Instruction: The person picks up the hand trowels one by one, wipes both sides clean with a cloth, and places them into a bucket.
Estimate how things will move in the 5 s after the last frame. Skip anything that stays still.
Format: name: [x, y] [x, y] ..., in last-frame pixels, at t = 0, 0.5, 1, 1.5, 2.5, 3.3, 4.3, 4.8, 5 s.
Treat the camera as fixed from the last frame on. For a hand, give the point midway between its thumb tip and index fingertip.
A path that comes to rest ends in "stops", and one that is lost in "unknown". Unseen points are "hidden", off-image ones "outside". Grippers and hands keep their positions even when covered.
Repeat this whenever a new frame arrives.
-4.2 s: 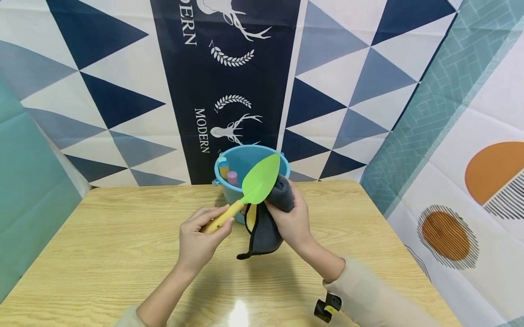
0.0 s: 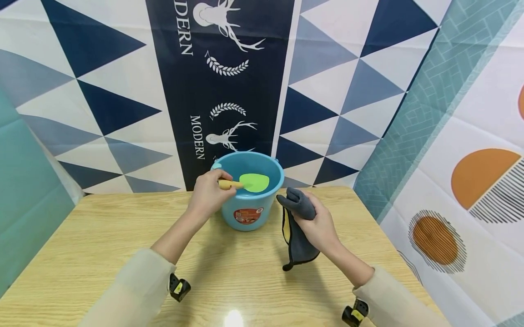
green trowel with yellow handle: [245, 184] [240, 187] [234, 182] [239, 181] [241, 182] [244, 185] stops
dark gray and yellow cloth: [298, 228] [298, 230] [301, 230] [302, 230] [306, 228] [306, 226] [302, 229] [295, 238] [294, 240]
left hand: [242, 184] [242, 184] [246, 185] [251, 184] [254, 182] stops
right hand: [303, 202] [302, 205] [303, 205] [304, 205] [306, 207] [304, 210] [292, 229] [286, 238] [285, 240]

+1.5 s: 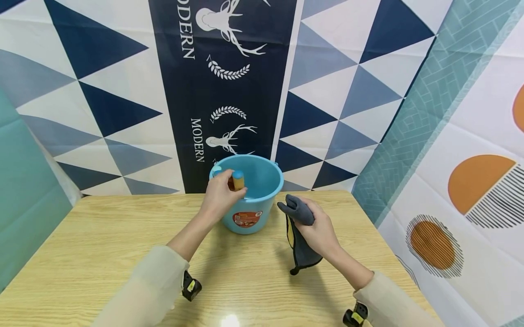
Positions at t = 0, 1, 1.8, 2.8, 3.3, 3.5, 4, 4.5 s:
dark gray and yellow cloth: [301, 233] [305, 231] [305, 229] [301, 232] [294, 241] [293, 243] stops
right hand: [303, 208] [305, 210] [304, 214] [291, 232] [285, 241] [284, 243] stops

